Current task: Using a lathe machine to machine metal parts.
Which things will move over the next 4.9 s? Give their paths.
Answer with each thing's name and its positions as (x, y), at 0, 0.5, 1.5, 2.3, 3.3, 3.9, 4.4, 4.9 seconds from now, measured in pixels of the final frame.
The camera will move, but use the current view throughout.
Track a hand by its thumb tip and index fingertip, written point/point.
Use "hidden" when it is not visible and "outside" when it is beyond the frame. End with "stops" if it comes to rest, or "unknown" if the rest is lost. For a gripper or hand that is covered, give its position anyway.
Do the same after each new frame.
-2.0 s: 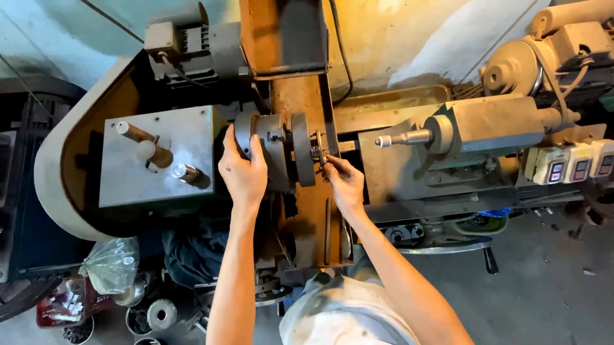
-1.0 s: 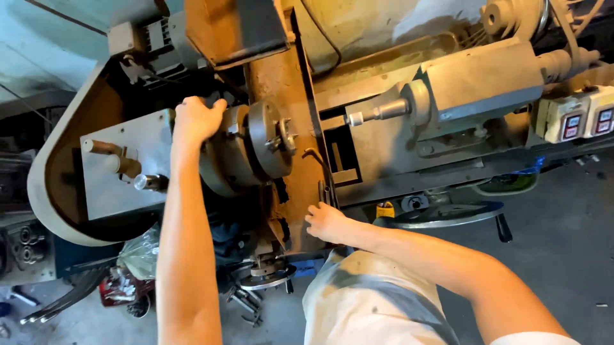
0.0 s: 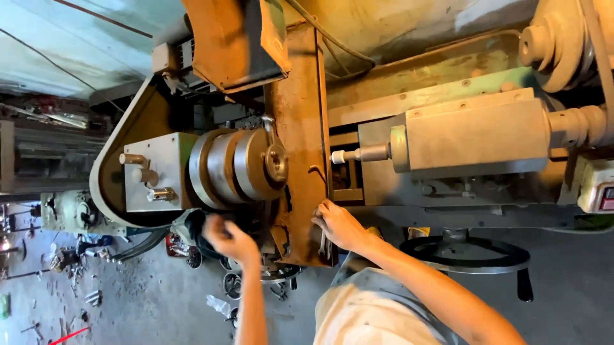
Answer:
straight steel rod: (323, 235) (313, 200) (244, 100) (264, 80) (261, 90) (234, 102) (278, 83) (289, 87)
left hand: (230, 220)/(218, 213) (217, 156)/(206, 154) (215, 132)/(207, 137) (213, 136)/(203, 142) (210, 140)/(202, 138) (206, 142)/(199, 139) (220, 202)/(207, 199) (190, 178)/(166, 168)
right hand: (313, 219)/(320, 217) (308, 205)/(309, 207) (240, 104)/(256, 112) (257, 78)/(267, 86) (249, 87)/(265, 99) (234, 115)/(250, 120) (269, 83)/(275, 90) (278, 86)/(288, 94)

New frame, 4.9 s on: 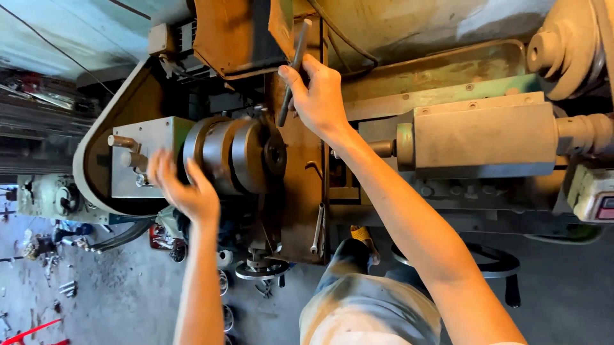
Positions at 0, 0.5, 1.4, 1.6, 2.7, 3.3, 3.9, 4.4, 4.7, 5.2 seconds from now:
straight steel rod: (294, 73) (301, 172) (298, 214) stops
large handwheel with black handle: (475, 261) (475, 261) (418, 247) (434, 245) (453, 259) (463, 250) (425, 239) stops
small steel handwheel: (262, 268) (262, 268) (262, 268) (262, 268) (262, 268) (262, 268) (262, 268) (263, 245) (276, 242) (275, 245)
sliding grinding spindle carriage with motor: (483, 136) (483, 136) (483, 136) (460, 134) (443, 129) (443, 109) (351, 142) stops
left hand: (183, 164)/(157, 151) (203, 129)/(195, 129) (336, 293)/(338, 282) (325, 281)/(327, 271) (423, 272)/(421, 255) (346, 280)/(346, 266) (291, 256)/(276, 251) (278, 254)/(274, 253) (289, 254)/(292, 260) (271, 257)/(273, 260)
right hand: (282, 70)/(293, 81) (292, 171)/(289, 176) (488, 272)/(494, 270) (494, 267)/(491, 277) (432, 282)/(428, 289) (492, 272)/(507, 281) (298, 241)/(296, 227) (299, 234)/(302, 233) (293, 234)/(296, 235) (293, 237)/(297, 236)

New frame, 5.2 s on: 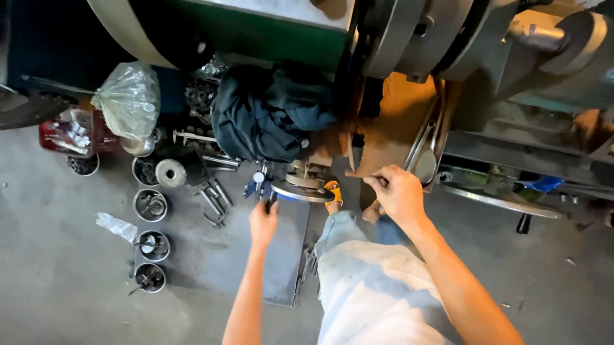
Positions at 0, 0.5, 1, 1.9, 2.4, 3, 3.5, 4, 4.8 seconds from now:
round steel lathe chuck with clamped workpiece: (436, 36) (436, 36) (436, 36) (436, 36) (436, 36) (436, 36) (428, 13) (417, 9) (434, 6)
straight steel rod: (419, 139) (419, 139) (419, 139) (419, 139) (419, 139) (419, 139) (419, 139) (455, 136) (547, 129)
large handwheel with black handle: (504, 199) (504, 199) (504, 199) (504, 199) (473, 188) (508, 197) (587, 222) stops
small steel handwheel: (302, 191) (304, 189) (307, 190) (327, 201) stops
sliding grinding spindle carriage with motor: (590, 67) (590, 67) (590, 67) (590, 67) (425, 31) (490, 48) (607, 64) stops
left hand: (281, 205)/(280, 209) (261, 198)/(253, 196) (308, 182)/(275, 181) (419, 224)/(421, 208) (513, 207)/(510, 191) (505, 209)/(500, 197) outside (405, 16)/outside (407, 43)/(385, 6)
right hand: (368, 182)/(374, 181) (368, 181)/(374, 179) (371, 182)/(378, 180) (516, 207)/(514, 204) (479, 204)/(473, 208) (492, 218)/(481, 226) (430, 170)/(432, 155) (411, 150)/(413, 148) (524, 131)/(504, 134)

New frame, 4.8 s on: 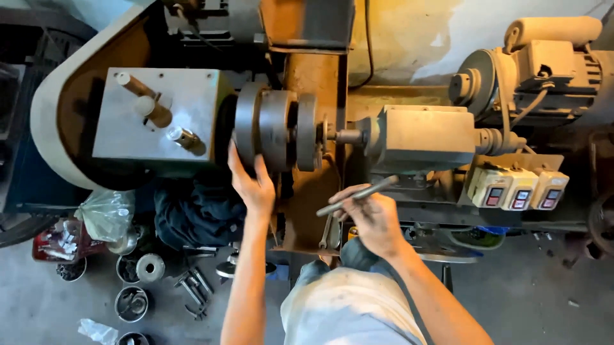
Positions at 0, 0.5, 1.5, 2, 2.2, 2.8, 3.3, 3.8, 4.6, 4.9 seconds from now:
round steel lathe chuck with clamped workpiece: (278, 129) (279, 139) (283, 138) (273, 139) (278, 143) (242, 154) (242, 154) (242, 154) (280, 139) (281, 139)
straight steel rod: (357, 196) (377, 176) (360, 57) (366, 84) (365, 85) (411, 141) (301, 249) (307, 249) (384, 102) (384, 104)
small steel handwheel: (240, 269) (240, 269) (240, 269) (240, 269) (240, 269) (239, 269) (239, 269) (245, 270) (271, 279) (271, 279)
left hand: (258, 158)/(236, 141) (258, 99)/(242, 86) (264, 98)/(245, 102) (264, 194)/(250, 181) (240, 113)/(219, 96) (236, 257)/(224, 243) (235, 257)/(223, 270) (231, 264)/(227, 271) (259, 95)/(235, 93) (259, 146)/(243, 136)
right hand: (343, 199)/(335, 203) (368, 174)/(366, 174) (355, 47)/(352, 59) (363, 98)/(371, 98) (363, 99)/(367, 99) (409, 138)/(401, 131) (294, 251)/(290, 252) (301, 249)/(299, 252) (379, 100)/(379, 101) (377, 105)/(383, 109)

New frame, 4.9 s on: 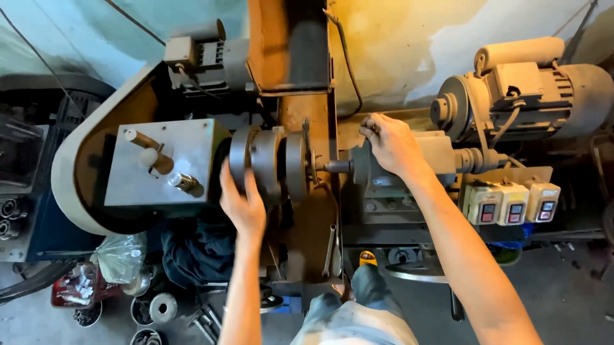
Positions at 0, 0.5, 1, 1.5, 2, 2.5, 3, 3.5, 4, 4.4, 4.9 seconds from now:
round steel lathe chuck with clamped workpiece: (272, 165) (269, 168) (272, 161) (275, 168) (275, 161) (268, 167) (270, 165) (254, 162) stops
straight steel rod: (368, 127) (365, 130) (370, 126) (311, 95) (351, 84) (356, 113) (365, 113) (361, 212) (318, 256) (319, 257) (343, 242)
small steel handwheel: (269, 302) (269, 302) (269, 302) (269, 302) (269, 302) (269, 302) (269, 302) (269, 302) (215, 288) (219, 287) (249, 298)
left hand: (254, 172)/(239, 163) (247, 133)/(234, 122) (252, 179)/(218, 165) (252, 126)/(236, 136) (251, 126)/(237, 132) (249, 210)/(227, 200) (253, 191)/(231, 179) (216, 315)/(208, 317) (243, 288)/(224, 300) (240, 286)/(232, 294) (234, 280)/(213, 301)
right hand: (362, 129)/(368, 133) (358, 134)/(364, 136) (362, 126)/(370, 130) (305, 88)/(312, 103) (345, 83)/(344, 87) (354, 125)/(360, 130) (357, 120)/(365, 127) (365, 204)/(359, 207) (313, 255)/(308, 259) (316, 256)/(311, 260) (339, 242)/(331, 242)

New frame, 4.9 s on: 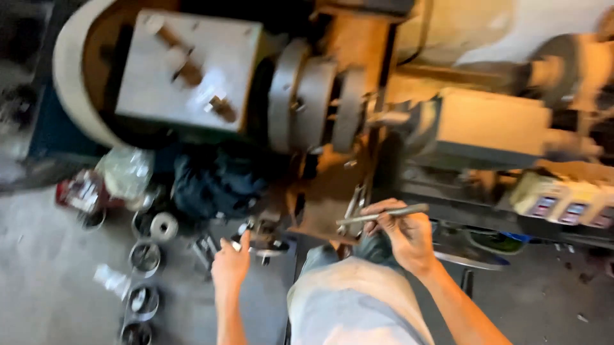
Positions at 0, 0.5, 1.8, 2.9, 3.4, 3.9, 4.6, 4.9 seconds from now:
round steel lathe chuck with clamped workpiece: (317, 101) (320, 110) (325, 109) (320, 104) (315, 109) (317, 105) (319, 106) (303, 122)
straight steel rod: (383, 214) (447, 74) (440, 78) (453, 10) (432, 72) (435, 64) (435, 60) (487, 96)
left hand: (250, 226)/(227, 241) (303, 54)/(280, 54) (299, 145)/(266, 129) (309, 57)/(288, 65) (299, 170)/(288, 154) (306, 71)/(287, 67) (313, 51)/(286, 38) (277, 167)/(257, 149)
right hand: (379, 213)/(368, 211) (436, 71)/(441, 76) (434, 78)/(439, 83) (448, 2)/(440, 12) (424, 73)/(432, 76) (425, 74)/(429, 75) (422, 71)/(429, 78) (476, 95)/(475, 99)

